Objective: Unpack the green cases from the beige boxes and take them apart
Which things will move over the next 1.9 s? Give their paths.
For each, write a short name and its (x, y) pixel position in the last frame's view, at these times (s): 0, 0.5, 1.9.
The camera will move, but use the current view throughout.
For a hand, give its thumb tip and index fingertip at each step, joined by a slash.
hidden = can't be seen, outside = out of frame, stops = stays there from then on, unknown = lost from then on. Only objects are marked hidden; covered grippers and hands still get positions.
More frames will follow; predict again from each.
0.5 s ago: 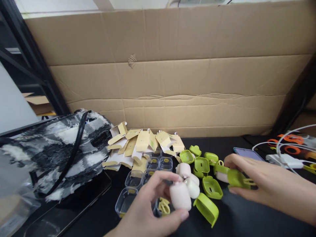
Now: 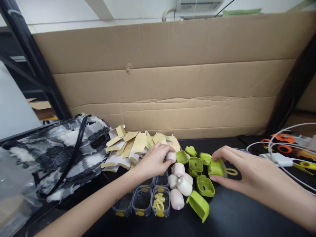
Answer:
green case shell: (217, 169) (192, 186) (204, 214)
yellow loop strap: (231, 172) hidden (174, 204)
left hand: (173, 160)/(175, 154) (188, 192)/(186, 195) (171, 208)/(171, 208)
right hand: (211, 172)/(214, 163) (190, 196)/(198, 190) (198, 207)/(191, 181)

